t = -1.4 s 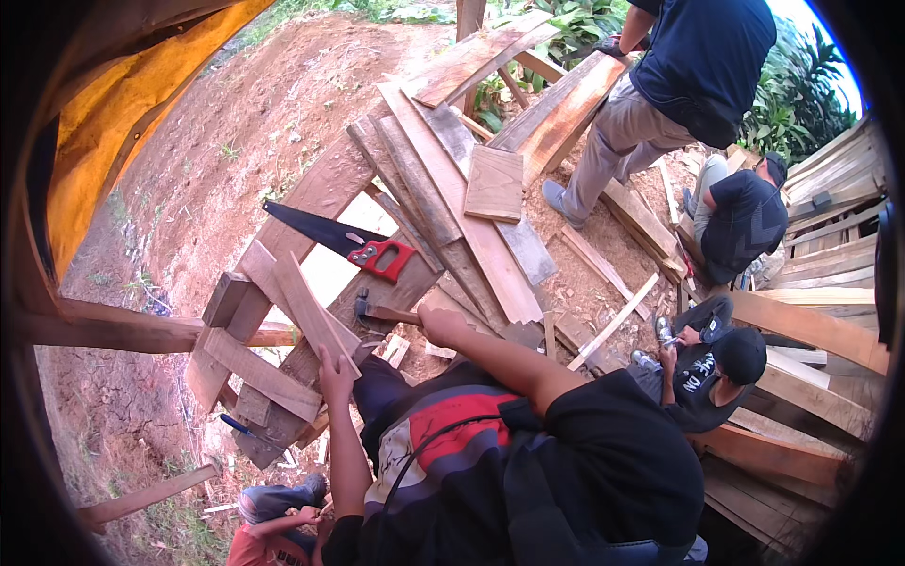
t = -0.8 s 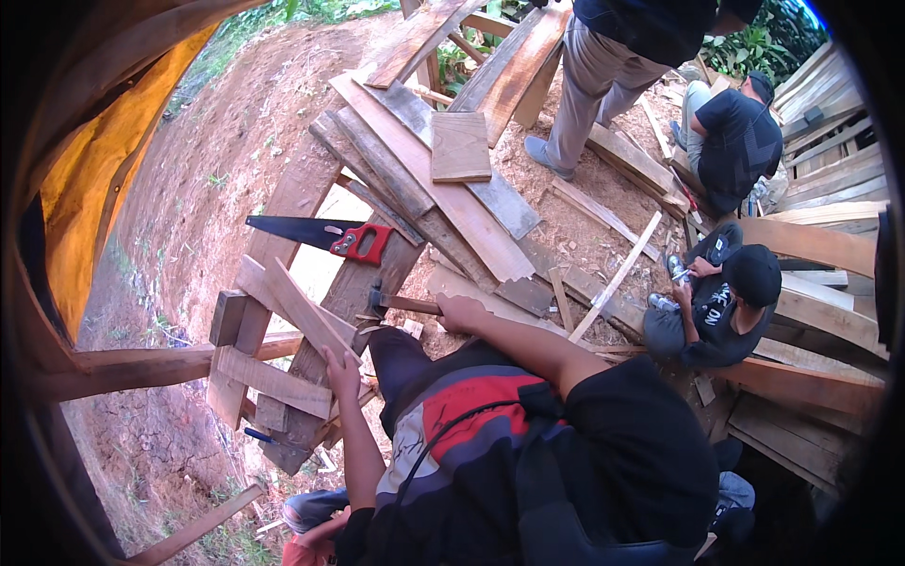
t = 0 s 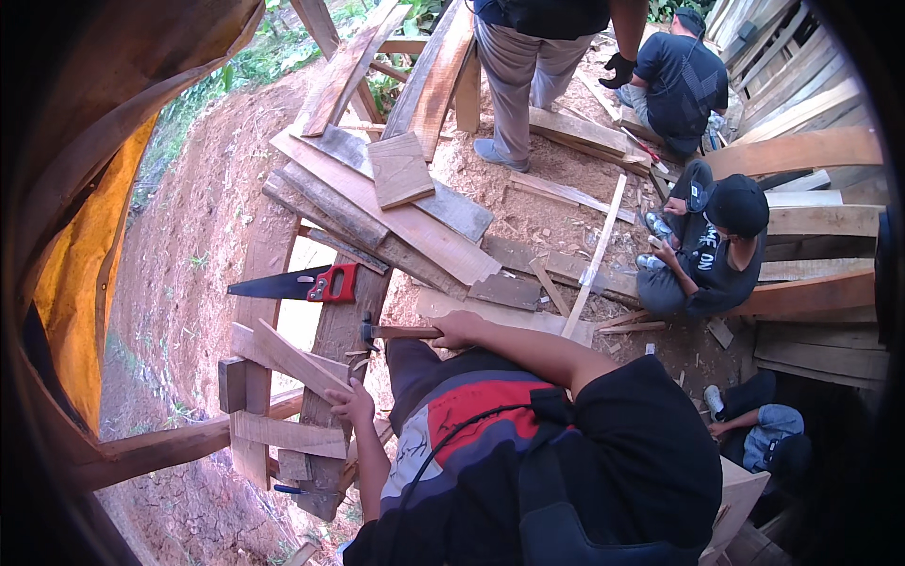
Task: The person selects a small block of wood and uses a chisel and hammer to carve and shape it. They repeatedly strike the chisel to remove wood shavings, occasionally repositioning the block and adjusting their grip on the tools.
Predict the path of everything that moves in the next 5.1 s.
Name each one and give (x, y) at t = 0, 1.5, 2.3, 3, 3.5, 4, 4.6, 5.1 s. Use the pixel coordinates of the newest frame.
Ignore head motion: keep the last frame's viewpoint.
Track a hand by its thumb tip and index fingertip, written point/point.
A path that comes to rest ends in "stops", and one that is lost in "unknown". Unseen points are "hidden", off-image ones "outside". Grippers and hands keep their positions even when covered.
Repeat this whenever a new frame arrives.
claw hammer with wooden handle: (396, 333) (404, 345) (383, 322) (391, 318) (384, 326) (378, 322) (360, 316) (364, 307)
long pale wooden board: (389, 212) (389, 212) (389, 212) (389, 212) (389, 212) (389, 212) (389, 212) (375, 179)
left hand: (353, 379)/(324, 392) (376, 392)/(329, 395) (358, 371)/(334, 377) (362, 369)/(335, 375) (354, 372)/(330, 384) (345, 384)/(328, 400) (325, 380)/(315, 392) (330, 370)/(317, 381)
right hand: (436, 347)/(442, 334) (450, 346)/(468, 338) (417, 334)/(434, 327) (420, 327)/(440, 309) (417, 322)/(426, 305) (411, 312)/(422, 299) (391, 307)/(388, 289) (457, 258)/(455, 227)

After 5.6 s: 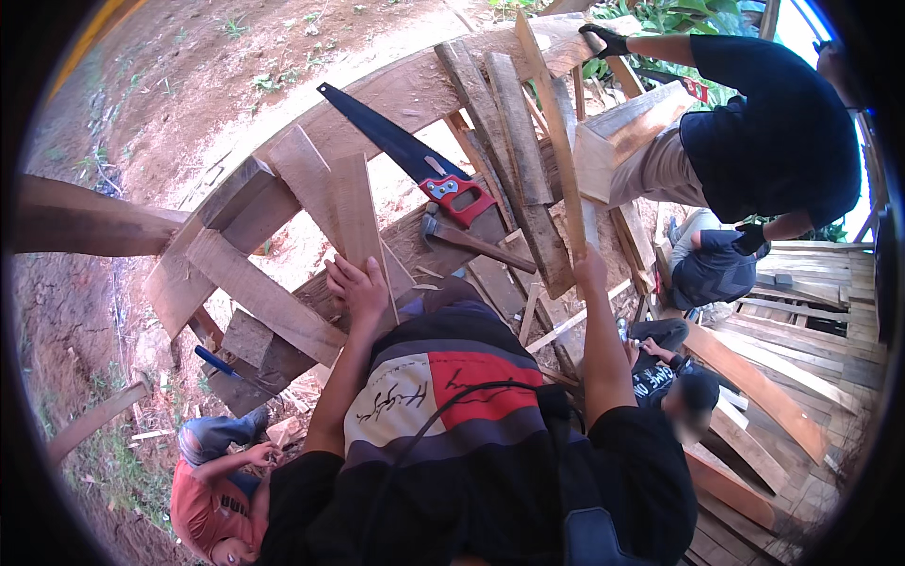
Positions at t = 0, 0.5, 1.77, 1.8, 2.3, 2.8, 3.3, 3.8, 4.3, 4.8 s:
short smooth pale plank: (358, 226) (358, 226) (358, 226) (358, 226) (358, 226) (359, 226) (340, 229) (298, 278) (300, 282) (295, 276)
long pale wooden board: (559, 139) (539, 146) stops
left hand: (372, 261)/(335, 256) (381, 258)/(342, 253) (387, 253)/(345, 250) (387, 253)/(344, 250) (386, 253)/(345, 249) (383, 254)/(335, 252) (377, 251)/(333, 246) (291, 291)/(321, 260) (302, 281)/(319, 253) (317, 276)/(313, 255)
right hand: (579, 254)/(584, 243) (484, 262)/(485, 229) (470, 276)/(464, 238) (469, 280)/(461, 246) (455, 300)/(450, 300) (449, 302)/(446, 295) (457, 288)/(458, 284) (466, 281)/(469, 277) (470, 277)/(474, 274) (480, 276)/(480, 273)

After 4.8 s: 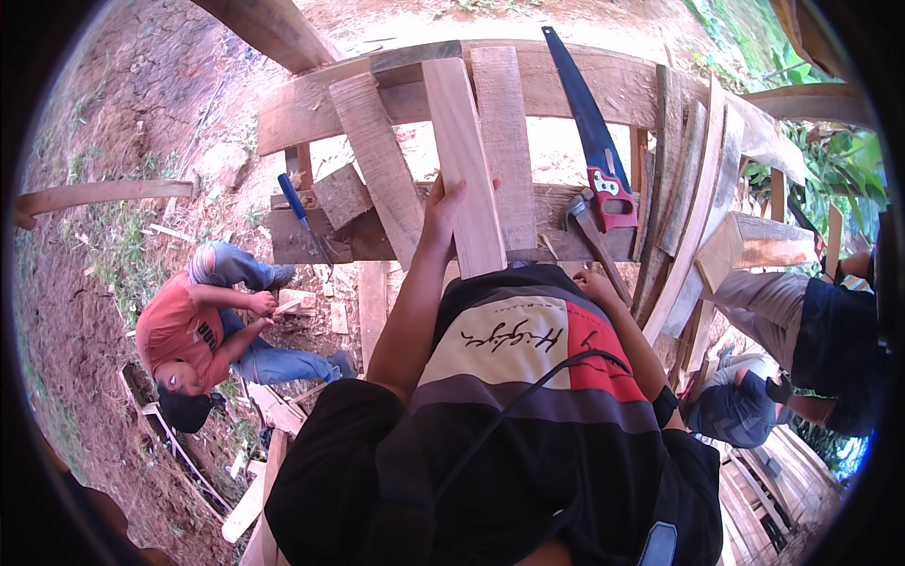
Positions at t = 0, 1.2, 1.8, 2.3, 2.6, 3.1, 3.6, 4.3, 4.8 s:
short smooth pale plank: (464, 166) (517, 150) (535, 143) (529, 149) stops
dark brown rectangular wood block: (412, 61) (412, 61) (412, 61) (431, 61) (433, 74) (452, 113) (515, 206) (508, 200) (504, 198)
left hand: (465, 182)/(468, 162) (515, 187)/(482, 160) (535, 191)/(500, 159) (432, 86)/(405, 42) (429, 93)/(408, 69) (421, 112)/(439, 117) (495, 191)/(502, 196) (504, 197)/(490, 192) (502, 199)/(490, 194)
right hand: (576, 281)/(576, 279) (576, 278)/(574, 274) (585, 289)/(585, 287) (589, 298)/(589, 295) (586, 297)/(584, 294) (577, 285)/(577, 284) (580, 278)/(578, 278) stops

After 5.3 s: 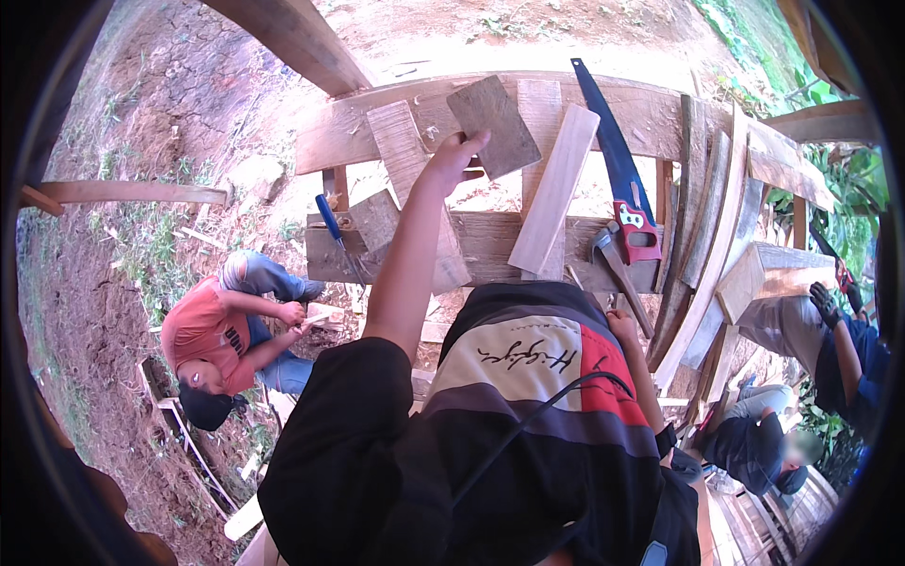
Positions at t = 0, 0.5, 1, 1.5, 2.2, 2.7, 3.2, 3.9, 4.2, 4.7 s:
small gray square wood block: (375, 219) (382, 219) (395, 165) (475, 138) (480, 161) (492, 170) (496, 170) (510, 193) (511, 199) (514, 190)
left hand: (488, 131)/(485, 142) (400, 210)/(372, 187) (413, 182)/(380, 158) (429, 143)/(431, 124) (458, 152)/(459, 148) (478, 164)/(475, 160) (486, 163)/(481, 164) (498, 184)/(493, 180) (498, 190)/(493, 189) (478, 181)/(508, 188)
right hand: (610, 312)/(610, 312) (607, 307)/(608, 307) (605, 302)/(606, 304) (603, 304)/(602, 304) (603, 309)/(604, 309) (604, 309)/(604, 309) (603, 308)/(602, 308) (593, 301)/(593, 301) (573, 303)/(569, 300) (568, 290)/(567, 287)

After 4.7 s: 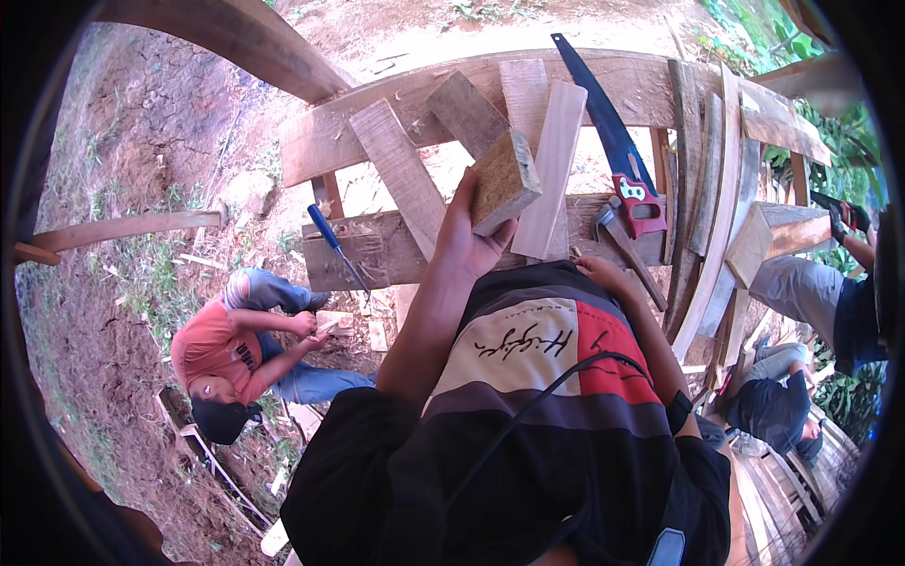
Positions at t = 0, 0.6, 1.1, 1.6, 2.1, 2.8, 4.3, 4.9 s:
small gray square wood block: (505, 181) (482, 171) (529, 204) (512, 222) (527, 218) (534, 221) stops
left hand: (466, 173)/(498, 176) (473, 180)/(510, 184) (518, 188)/(507, 191) (500, 206)/(498, 205) (507, 204)/(493, 209) (511, 211)/(507, 211) (468, 222)/(457, 219) (479, 220)/(462, 213)
right hand: (574, 270)/(572, 267) (573, 265)/(573, 265) (570, 263)/(568, 263) (574, 266)/(571, 268) (579, 265)/(578, 264) (574, 256)/(573, 247) (623, 265)/(635, 254) (619, 265)/(632, 249)

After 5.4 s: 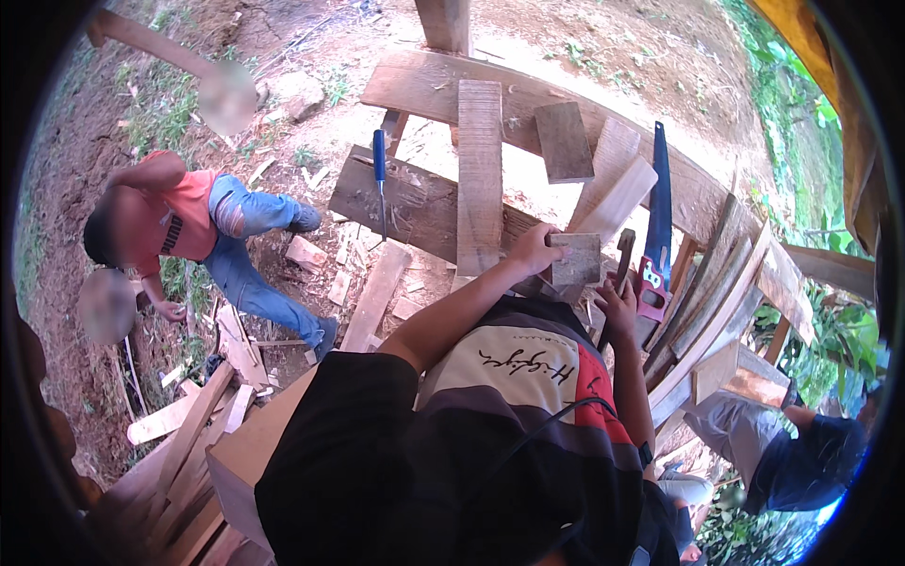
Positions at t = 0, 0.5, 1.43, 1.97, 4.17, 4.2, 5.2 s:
claw hammer with wooden handle: (618, 283) (615, 259) (616, 282) (609, 286) (532, 368) (526, 371) (479, 300)
small gray square wood block: (574, 259) (583, 264) (586, 287) (580, 286) hidden hidden hidden
blue-handled chisel: (380, 180) (380, 180) (372, 380) (393, 381) (342, 277) (341, 282) (396, 349)
left hand: (569, 254)/(556, 237) (516, 173)/(497, 165) (376, 366)/(372, 375) (402, 368)/(396, 375) (346, 265)/(343, 268) (341, 267)/(340, 271) (374, 335)/(383, 329)
right hand: (611, 280)/(612, 276) (603, 264)/(607, 242) (604, 282)/(607, 260) (598, 278)/(605, 262) (546, 394)/(551, 382) (546, 394)/(551, 382) (482, 286)/(485, 286)

